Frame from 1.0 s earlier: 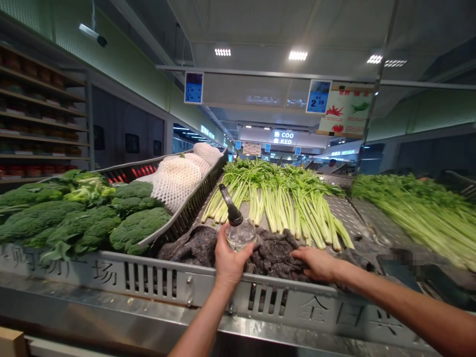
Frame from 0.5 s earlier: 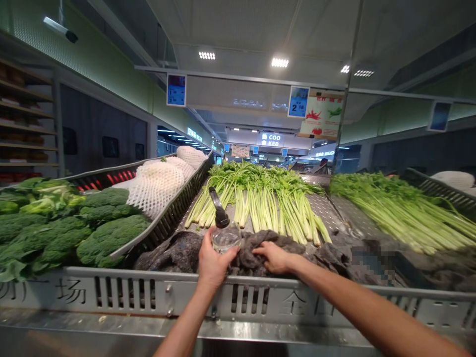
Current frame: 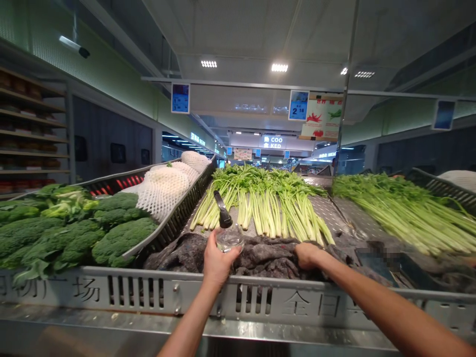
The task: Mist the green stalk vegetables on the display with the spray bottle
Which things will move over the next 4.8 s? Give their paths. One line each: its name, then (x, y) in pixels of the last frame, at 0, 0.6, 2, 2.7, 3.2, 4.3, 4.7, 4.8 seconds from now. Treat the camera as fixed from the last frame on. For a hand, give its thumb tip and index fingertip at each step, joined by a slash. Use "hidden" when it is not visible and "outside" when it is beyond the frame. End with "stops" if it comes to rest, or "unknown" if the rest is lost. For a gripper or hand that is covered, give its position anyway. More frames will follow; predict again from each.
clear spray bottle with black nozzle: (228, 229) (245, 231) (308, 243) (309, 249) (307, 249) (299, 244) stops
dark gray cloth: (272, 258) (251, 264) stops
left hand: (237, 245)/(222, 229) (253, 249)/(239, 229) (312, 268)/(298, 237) (314, 280)/(303, 245) (314, 280)/(300, 244) (307, 271)/(292, 242) (306, 269)/(289, 240) (306, 269)/(289, 239)
right hand: (295, 257)/(293, 257) (284, 244)/(278, 233) (301, 229)/(304, 219) (307, 234)/(307, 226) (303, 233)/(304, 225) (294, 229)/(294, 224) stops

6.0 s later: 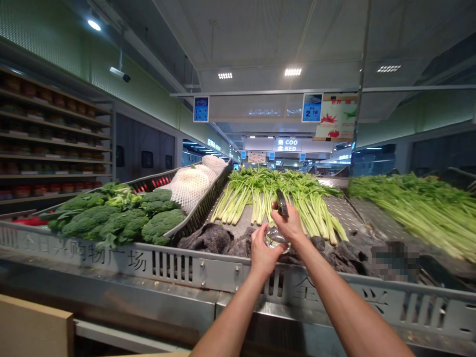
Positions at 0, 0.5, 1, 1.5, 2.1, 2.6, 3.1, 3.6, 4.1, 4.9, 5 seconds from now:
clear spray bottle with black nozzle: (277, 227) (267, 226) (262, 224) (274, 221) (286, 221) (294, 224) (305, 226) (314, 232) (325, 236) (326, 242) (325, 241)
left hand: (284, 245)/(268, 224) (271, 245)/(257, 223) (266, 243)/(252, 222) (278, 238)/(263, 217) (291, 238)/(276, 216) (299, 241)/(282, 218) (310, 244)/(293, 221) (320, 249)/(303, 225) (330, 257)/(313, 231) (330, 263)/(316, 236) (330, 263)/(316, 237)
right hand: (274, 211)/(273, 207) (263, 210)/(263, 205) (258, 207)/(258, 204) (269, 202)/(269, 200) (282, 200)/(282, 198) (290, 204)/(289, 201) (301, 206)/(300, 204) (310, 210)/(309, 208) (321, 216)/(320, 215) (322, 221)/(322, 219) (322, 221)/(322, 219)

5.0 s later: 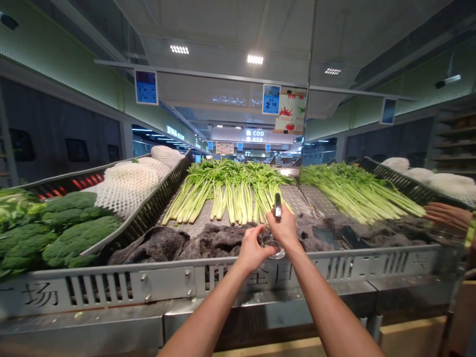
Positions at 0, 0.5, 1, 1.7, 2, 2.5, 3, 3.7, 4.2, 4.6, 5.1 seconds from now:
clear spray bottle with black nozzle: (274, 231) (271, 228) (269, 228) (267, 228) (266, 229) (268, 230) (270, 231) (273, 232) (260, 233) (240, 238) (226, 236)
left hand: (276, 251)/(267, 227) (274, 248)/(262, 225) (272, 247)/(261, 224) (271, 248)/(259, 225) (271, 249)/(260, 226) (272, 250)/(262, 227) (272, 251)/(262, 227) (274, 250)/(265, 226) (262, 235)/(260, 217) (247, 229)/(247, 212) (235, 224)/(230, 214)
right hand: (271, 213)/(272, 211) (267, 212)/(269, 207) (265, 210)/(266, 207) (265, 210)/(265, 206) (265, 211)/(265, 208) (267, 212)/(268, 209) (268, 212)/(269, 209) (271, 213)/(274, 208) (252, 214)/(258, 208) (240, 219)/(239, 206) (241, 222)/(234, 216)

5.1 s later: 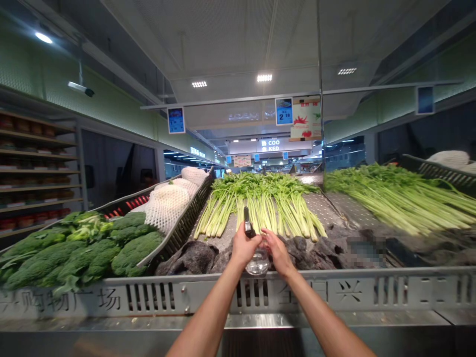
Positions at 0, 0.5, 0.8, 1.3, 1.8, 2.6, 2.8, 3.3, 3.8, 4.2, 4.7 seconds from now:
clear spray bottle with black nozzle: (254, 249) (254, 248) (251, 248) (237, 249) (230, 249) (231, 248) (235, 247) (239, 247) (243, 246) (244, 247) (253, 243)
left hand: (261, 236)/(256, 226) (261, 236)/(257, 226) (255, 236)/(251, 224) (242, 237)/(238, 226) (236, 239)/(234, 226) (235, 238)/(233, 226) (239, 237)/(237, 226) (243, 238)/(242, 226) (247, 237)/(245, 226) (248, 237)/(246, 227) (257, 234)/(253, 219)
right hand: (267, 235)/(260, 229) (264, 237)/(255, 234) (262, 237)/(252, 238) (251, 249)/(244, 246) (242, 264)/(239, 247) (240, 265)/(239, 249) (244, 262)/(243, 247) (246, 260)/(245, 246) (251, 257)/(247, 243) (251, 257)/(248, 242) (261, 247)/(258, 236)

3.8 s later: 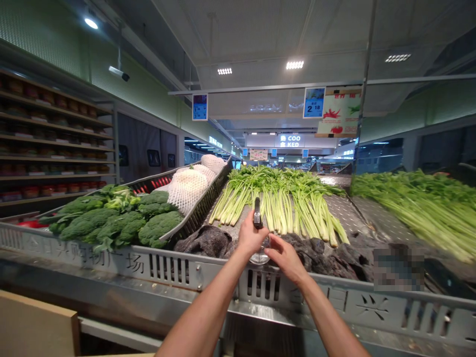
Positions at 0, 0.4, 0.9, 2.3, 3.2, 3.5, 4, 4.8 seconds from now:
clear spray bottle with black nozzle: (259, 238) (259, 238) (268, 237) (289, 244) (311, 246) (315, 251) (323, 250) (344, 254)
left hand: (263, 229)/(262, 219) (265, 230)/(264, 219) (274, 228)/(270, 213) (296, 236)/(290, 218) (319, 239)/(310, 219) (324, 242)/(315, 223) (332, 243)/(326, 225) (354, 248)/(345, 225)
right hand: (266, 250)/(262, 235) (266, 250)/(263, 235) (277, 241)/(274, 231) (299, 243)/(292, 236) (323, 248)/(314, 237) (328, 251)/(318, 243) (339, 253)/(327, 243) (361, 259)/(349, 245)

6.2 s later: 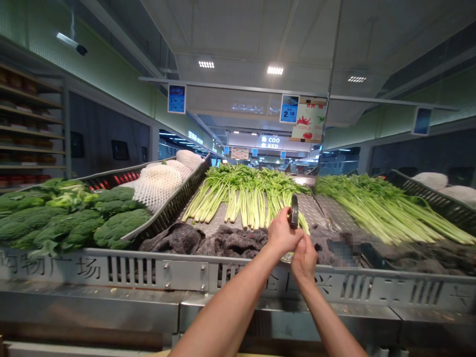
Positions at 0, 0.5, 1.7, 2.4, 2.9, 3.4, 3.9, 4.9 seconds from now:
clear spray bottle with black nozzle: (291, 236) (275, 234) (235, 225) (221, 227) (229, 225) (245, 226) (261, 225) (277, 229)
left hand: (298, 230)/(294, 213) (283, 227)/(277, 210) (243, 217)/(238, 202) (227, 216)/(221, 203) (236, 215)/(229, 200) (251, 217)/(246, 201) (267, 218)/(262, 203) (283, 221)/(277, 205)
right hand: (301, 238)/(296, 230) (286, 233)/(281, 226) (239, 234)/(245, 220) (225, 236)/(230, 220) (234, 234)/(239, 219) unknown

